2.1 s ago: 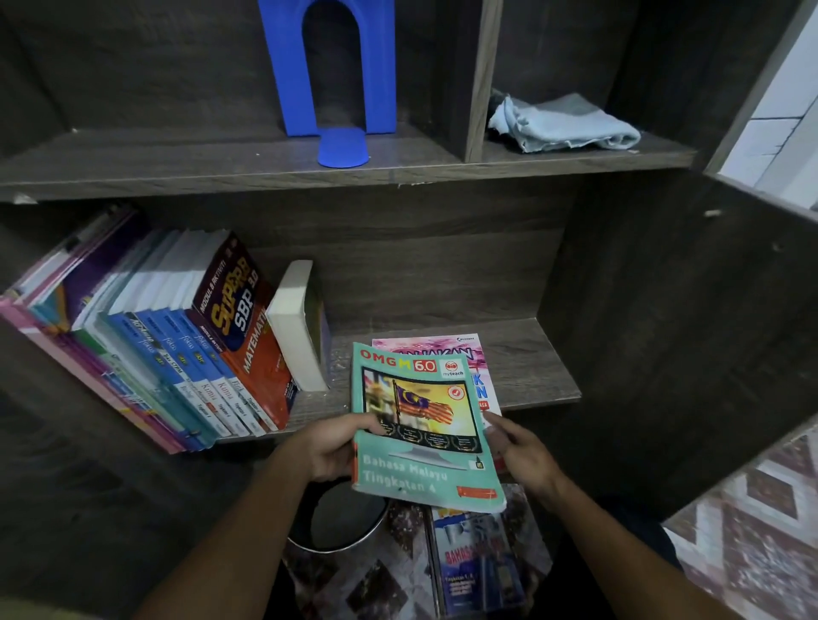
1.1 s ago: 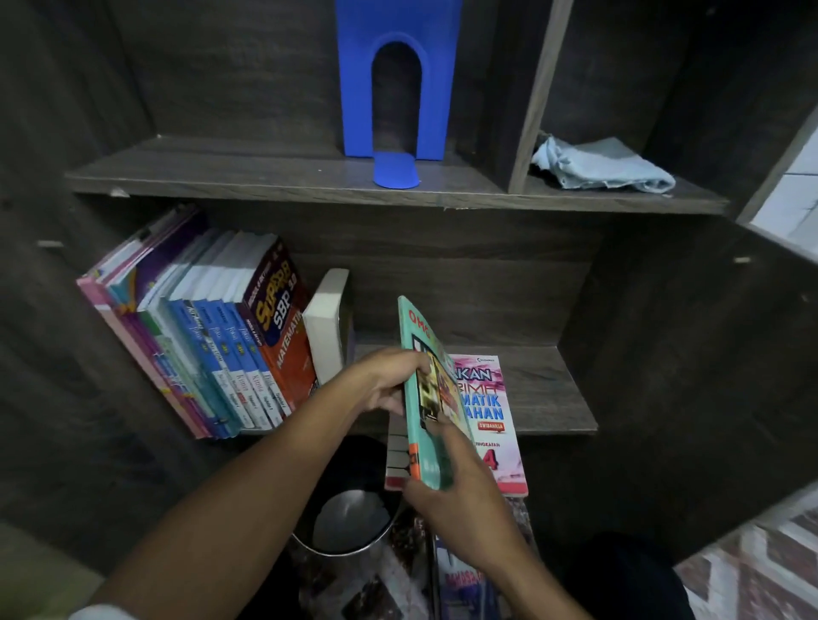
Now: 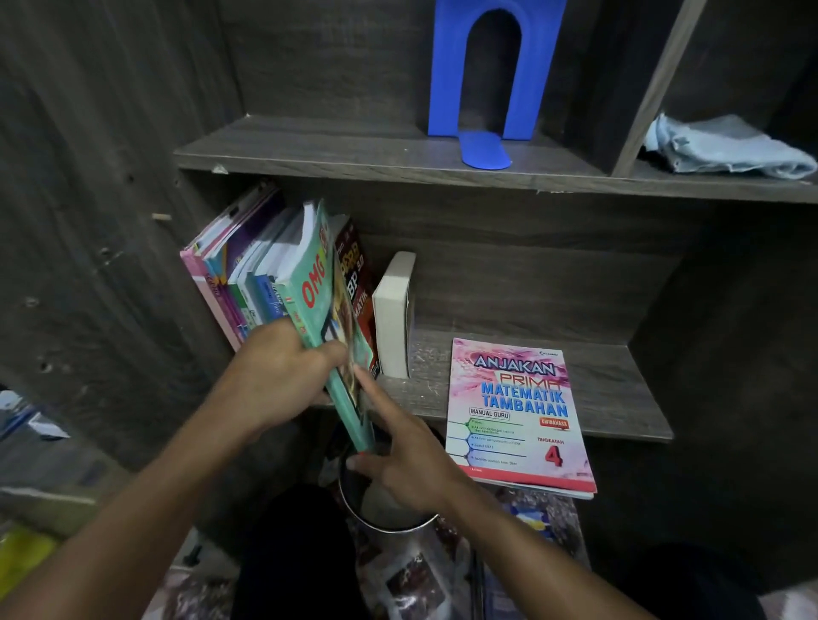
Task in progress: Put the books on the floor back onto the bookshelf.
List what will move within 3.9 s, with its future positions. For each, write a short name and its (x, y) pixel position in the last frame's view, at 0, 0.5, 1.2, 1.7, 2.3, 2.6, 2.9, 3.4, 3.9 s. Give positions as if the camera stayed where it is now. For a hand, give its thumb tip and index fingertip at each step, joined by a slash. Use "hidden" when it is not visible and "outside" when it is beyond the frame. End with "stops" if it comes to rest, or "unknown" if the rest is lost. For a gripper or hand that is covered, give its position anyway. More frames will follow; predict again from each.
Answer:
green OMG Bahasa Melayu book: (330, 320) (343, 290) (353, 302) (346, 303) (350, 310) (348, 311) (353, 316) (353, 337) (199, 387)
left hand: (345, 348)/(343, 348) (349, 314)/(338, 316) (349, 297)/(323, 265) (315, 323)/(316, 261) (298, 288)/(296, 261) (332, 278)/(311, 261) (344, 303)/(315, 274) (340, 314)/(338, 321) (135, 370)/(149, 365)
right hand: (349, 459)/(353, 358) (371, 397)/(367, 353) (357, 381)/(359, 359) (341, 352)/(347, 318) (321, 306)/(337, 257) (378, 326)/(360, 292) (406, 294)/(398, 275) (403, 304)/(401, 289) (327, 270)/(332, 253)

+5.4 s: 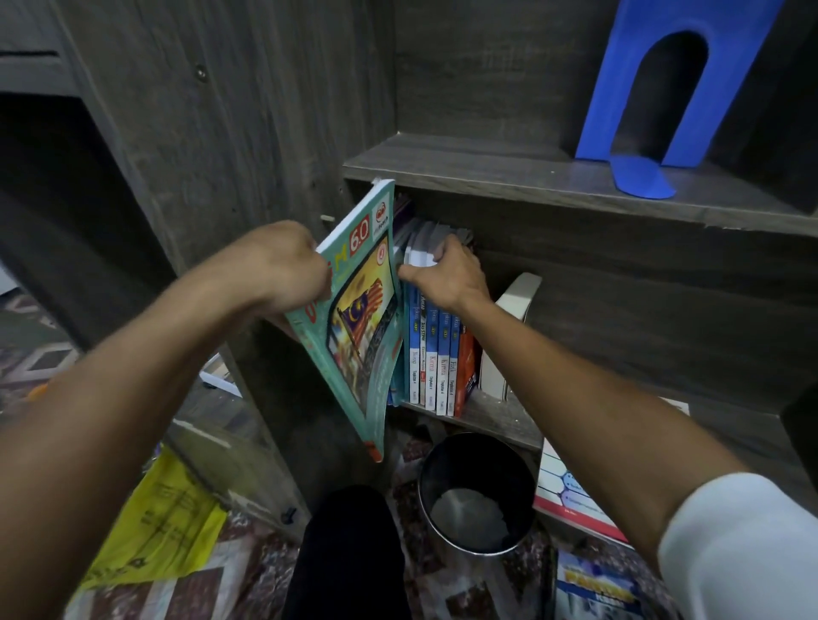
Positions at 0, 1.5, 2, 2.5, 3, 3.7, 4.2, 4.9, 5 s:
green OMG Bahasa Melayu book: (354, 320) (396, 323) stops
pink Anjakan Prima Matematik book: (573, 492) (573, 492) (573, 492) (573, 492) (573, 492) (668, 456) (698, 480) (778, 465) (774, 447)
left hand: (325, 279)/(330, 280) (398, 366)/(385, 367) (395, 343)/(375, 356) (400, 350)/(388, 371) (518, 432)/(500, 455) (559, 479)/(561, 480) (583, 467)/(580, 465) (569, 372)/(587, 353) (545, 361)/(565, 345)
right hand: (396, 266)/(436, 249) (399, 266)/(432, 249) (380, 274)/(425, 250) (412, 308)/(444, 279) (543, 355)/(536, 343) (684, 508)/(687, 498) (711, 524)/(714, 510) (697, 481)/(701, 439) (654, 447)/(651, 415)

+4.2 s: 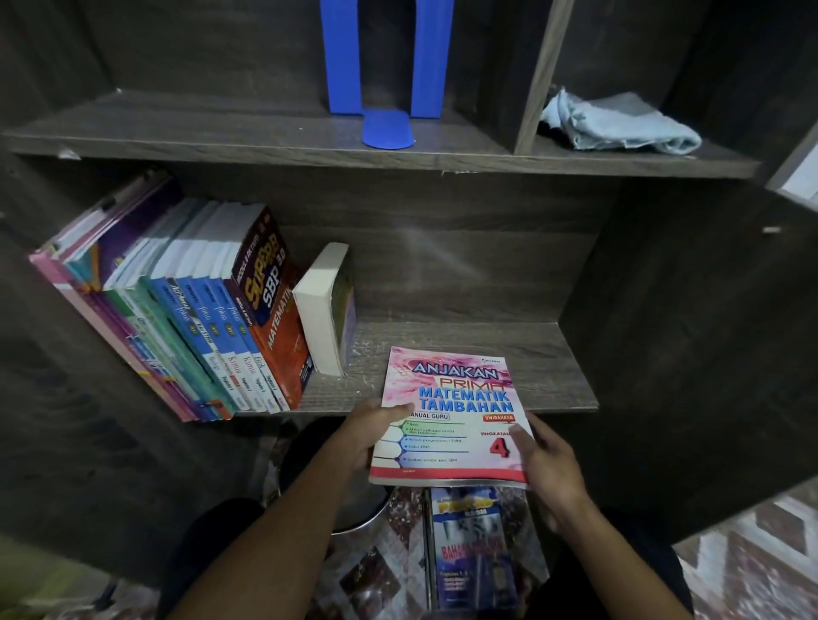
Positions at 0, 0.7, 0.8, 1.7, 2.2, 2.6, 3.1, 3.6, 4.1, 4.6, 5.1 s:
pink Anjakan Prima Matematik book: (450, 415) (417, 396) (384, 384) (183, 375) (228, 289) (262, 303) (260, 301) (256, 310) (255, 325) (27, 429) outside
left hand: (417, 417)/(417, 415) (360, 339)/(376, 315) (330, 335)/(347, 314) (165, 327)/(153, 349) (221, 281)/(208, 270) (236, 305)/(235, 267) (221, 320)/(216, 263) (262, 292)/(220, 293) (255, 308)/(237, 298) outside outside
right hand: (511, 430)/(510, 418) (489, 401)/(487, 364) (456, 383)/(451, 355) (279, 323)/(285, 296) (268, 421)/(259, 360) (271, 400)/(281, 342) (260, 380)/(266, 343) (327, 306)/(305, 282) (313, 321)/(310, 288) (296, 301)/(297, 263) (194, 252)/(238, 228)

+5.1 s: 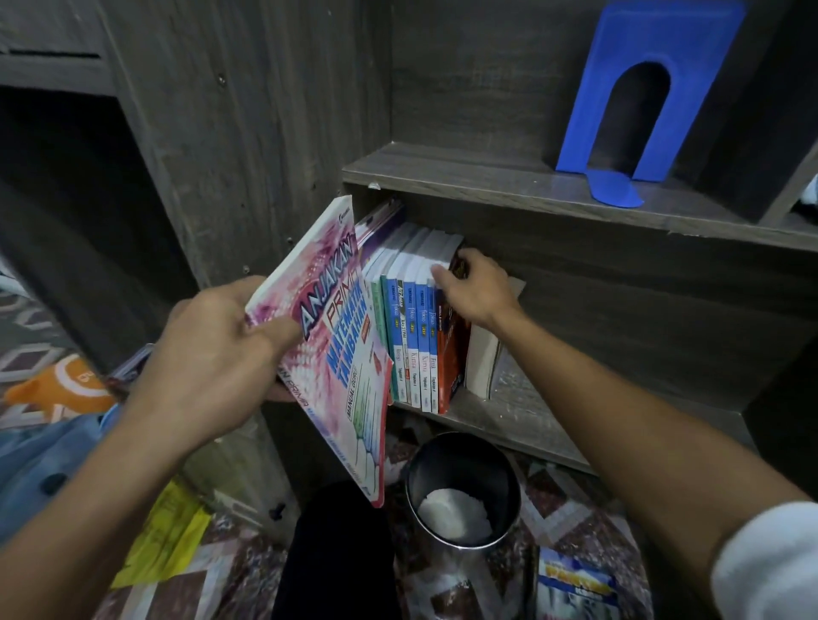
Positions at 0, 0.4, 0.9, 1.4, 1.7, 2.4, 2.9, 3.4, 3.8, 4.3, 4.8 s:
pink Anjakan Prima Matematik book: (335, 343) (336, 337) (341, 320) (332, 318) (328, 317) (337, 298) (354, 298) (355, 297) (367, 301) (369, 310) (367, 310)
left hand: (296, 326)/(318, 315) (289, 320)/(317, 300) (300, 304)/(330, 282) (300, 299)/(308, 289) (295, 292)/(304, 280) (313, 282)/(331, 244) (322, 277)/(350, 258) (321, 312)/(342, 281) (349, 284)/(363, 277) (378, 330)/(357, 299) (364, 326)/(357, 339)
right hand: (427, 265)/(454, 252) (385, 271)/(429, 252) (385, 267)/(426, 253) (361, 265)/(430, 243) (356, 267)/(428, 244) (371, 268)/(436, 244) (376, 270)/(440, 244) (384, 272)/(444, 244) (388, 273)/(445, 242) (385, 272)/(443, 244) (381, 271)/(440, 242)

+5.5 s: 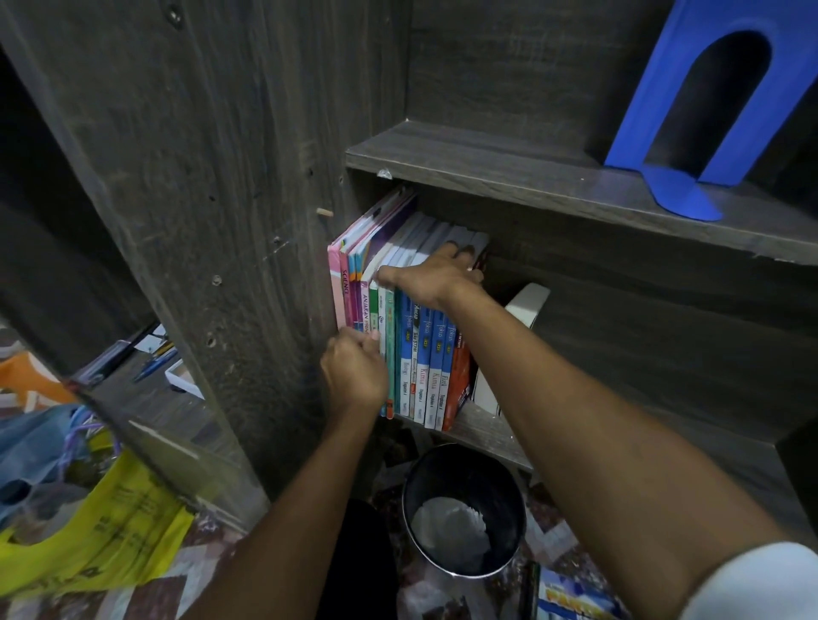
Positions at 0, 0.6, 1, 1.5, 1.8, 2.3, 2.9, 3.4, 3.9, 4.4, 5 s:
pink Anjakan Prima Matematik book: (366, 313) (367, 330) stops
stack of books with blue Pantas PT3 cover: (571, 597) (571, 597) (571, 597) (571, 597) (571, 597) (571, 597) (571, 597) outside (612, 610) (612, 602) (616, 601)
left hand: (369, 326)/(369, 337) (385, 317)/(382, 338) (419, 336)/(421, 358) (445, 390)/(453, 386) (482, 438)/(484, 397) (546, 528)/(550, 467) outside/(593, 606) outside/(548, 614) outside outside outside
right hand: (375, 274)/(449, 240) (424, 342)/(443, 310) (432, 359)/(449, 327) (475, 385)/(471, 358) (514, 429)/(518, 380) (582, 539)/(603, 477) outside outside outside outside outside

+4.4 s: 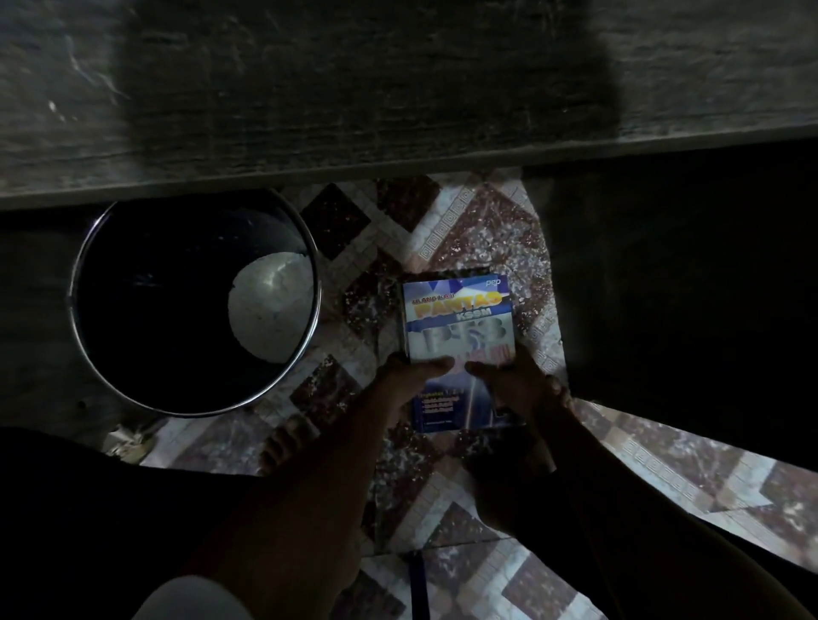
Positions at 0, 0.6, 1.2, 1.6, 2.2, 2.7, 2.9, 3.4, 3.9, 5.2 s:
stack of books with blue Pantas PT3 cover: (460, 352) (464, 356) (460, 356) (462, 350) (474, 438) outside hidden hidden outside outside
left hand: (459, 359)/(435, 353) (451, 362)/(438, 362) (449, 356)/(428, 340) (445, 349)/(425, 329) (449, 444)/(415, 387) outside/(328, 462) unknown
right hand: (468, 369)/(474, 348) (471, 354)/(463, 361) (472, 351)/(481, 342) (491, 351)/(481, 353) (517, 448)/(514, 426) outside/(674, 617) unknown

